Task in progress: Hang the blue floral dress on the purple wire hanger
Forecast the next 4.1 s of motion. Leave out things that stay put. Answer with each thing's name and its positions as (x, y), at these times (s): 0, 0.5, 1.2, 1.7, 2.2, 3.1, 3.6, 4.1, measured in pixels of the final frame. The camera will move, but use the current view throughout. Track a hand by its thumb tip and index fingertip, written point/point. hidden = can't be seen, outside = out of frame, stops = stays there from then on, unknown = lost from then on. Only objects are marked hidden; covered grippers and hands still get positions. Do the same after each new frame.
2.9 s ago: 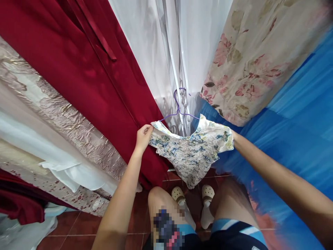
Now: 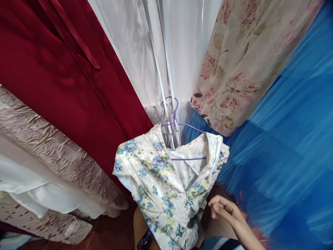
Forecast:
blue floral dress: hidden (176, 176) (174, 168) (185, 157) (184, 153) (185, 156) (182, 162) (181, 163)
right hand: (214, 203)/(209, 209) (192, 187)/(192, 184) (190, 183)/(192, 190) (191, 187)/(193, 194) (197, 198)/(198, 205) (200, 200)/(200, 208) (183, 182)/(183, 187) (180, 182)/(182, 189)

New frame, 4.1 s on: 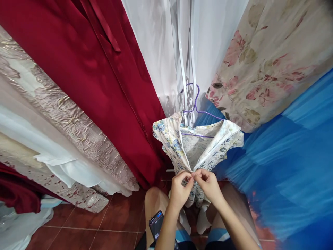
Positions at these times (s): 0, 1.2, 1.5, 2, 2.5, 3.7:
blue floral dress: (195, 154) (191, 153) (200, 157) (195, 148) (210, 150) (219, 198)
left hand: (192, 178)/(193, 179) (198, 186)/(201, 188) (185, 145)/(188, 135) (171, 112)/(173, 114) (160, 138)/(162, 141) (194, 189)/(201, 194)
right hand: (193, 173)/(194, 179) (199, 119)/(196, 129) (198, 129)/(197, 139) (195, 141)/(197, 150) (205, 160)/(206, 167) (225, 167)/(217, 164)

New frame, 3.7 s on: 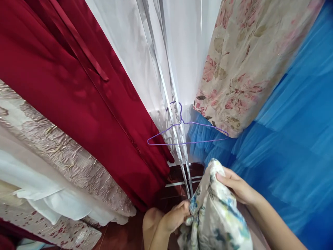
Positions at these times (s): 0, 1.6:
blue floral dress: (216, 212) (185, 173)
left hand: (191, 206)/(200, 209) (163, 142)/(168, 136)
right hand: (216, 177)/(209, 175) (205, 154)/(202, 156)

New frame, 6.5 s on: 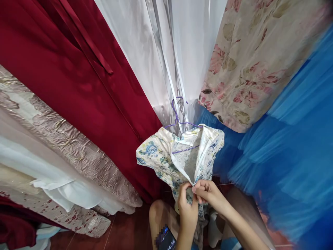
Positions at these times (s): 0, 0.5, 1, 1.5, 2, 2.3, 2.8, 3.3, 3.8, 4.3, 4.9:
blue floral dress: (183, 170) (183, 168) (191, 177) (189, 161) (188, 172) (194, 192) (218, 211) (226, 170) (231, 162) (192, 177) (189, 162)
left hand: (192, 192)/(190, 186) (196, 196)/(200, 200) (181, 158)/(182, 149) (152, 132)/(154, 132) (151, 152)/(150, 157) (173, 166)/(176, 168) (211, 191)/(217, 185) (213, 191)/(212, 182) (199, 184)/(201, 188) (158, 175)/(158, 181) (137, 131)/(143, 130)
right hand: (192, 189)/(197, 196) (189, 146)/(194, 155) (188, 145)/(190, 151) (189, 156)/(195, 161) (190, 179)/(197, 184) (202, 191)/(202, 188) (217, 182)/(213, 187) (229, 125)/(226, 127) (234, 126)/(230, 126) (195, 124)/(197, 128) (196, 129)/(196, 133)

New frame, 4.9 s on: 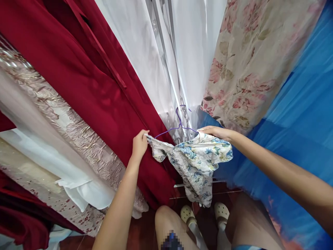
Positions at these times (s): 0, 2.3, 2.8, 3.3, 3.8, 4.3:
blue floral dress: (194, 163) (194, 175) (190, 182) (192, 178) (193, 171) (198, 168)
purple wire hanger: (180, 131) (197, 124) (194, 134) (192, 127) stops
left hand: (146, 135)/(151, 134) (233, 134)/(240, 142) (233, 145)/(242, 153) (169, 193)/(182, 184) (188, 194)/(185, 189) (206, 198)/(207, 198)

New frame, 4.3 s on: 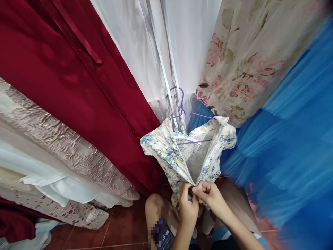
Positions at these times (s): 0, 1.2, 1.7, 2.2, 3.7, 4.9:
blue floral dress: (188, 161) (190, 159) (191, 148) (196, 153) (217, 213) (181, 161)
left hand: (194, 190)/(196, 190) (178, 148)/(178, 137) (156, 119)/(159, 121) (154, 144)/(154, 148) (186, 217)/(185, 212) (149, 127)/(153, 132)
right hand: (192, 189)/(199, 198) (186, 130)/(189, 137) (186, 143)/(192, 149) (187, 165)/(192, 170) (249, 207)/(220, 209) (201, 173)/(198, 173)

